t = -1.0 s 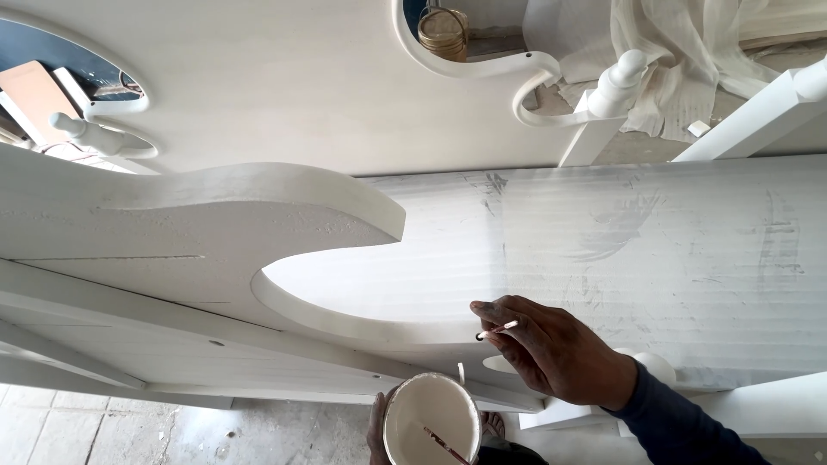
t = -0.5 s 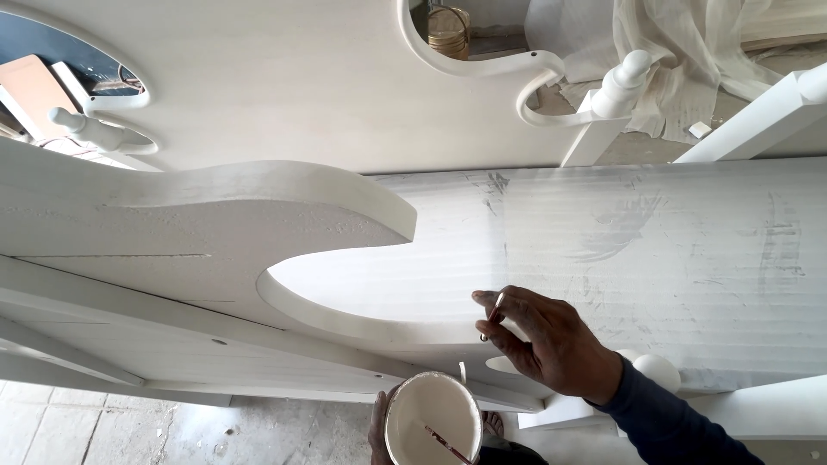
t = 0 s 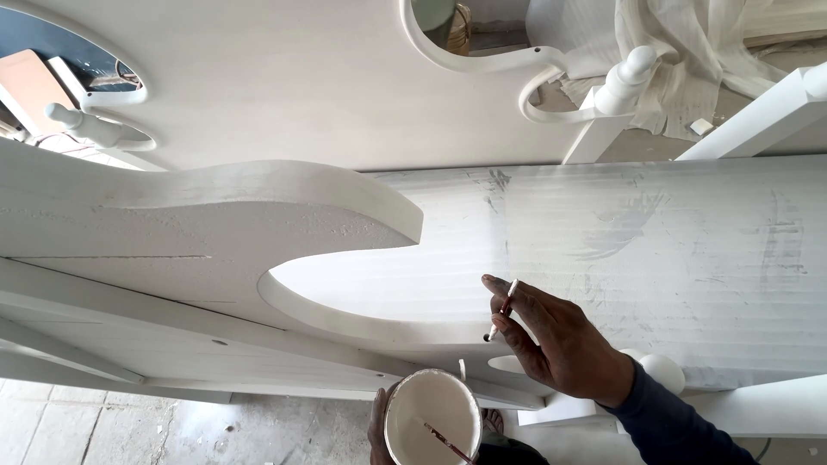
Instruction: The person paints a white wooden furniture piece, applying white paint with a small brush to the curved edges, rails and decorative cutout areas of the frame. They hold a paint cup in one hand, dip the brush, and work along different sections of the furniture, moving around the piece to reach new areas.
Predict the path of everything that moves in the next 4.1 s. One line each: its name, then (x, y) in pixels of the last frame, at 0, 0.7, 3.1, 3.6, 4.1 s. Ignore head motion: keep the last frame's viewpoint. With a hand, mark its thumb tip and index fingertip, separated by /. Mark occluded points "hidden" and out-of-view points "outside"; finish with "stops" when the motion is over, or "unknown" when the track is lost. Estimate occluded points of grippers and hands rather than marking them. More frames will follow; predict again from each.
thin red and white paintbrush: (504, 309) (501, 323) (559, 277) (656, 307) (392, 366)
right hand: (496, 329)/(494, 279) (497, 339)/(499, 299) (542, 285)/(555, 265) (656, 301)/(658, 295) (388, 379)/(382, 357)

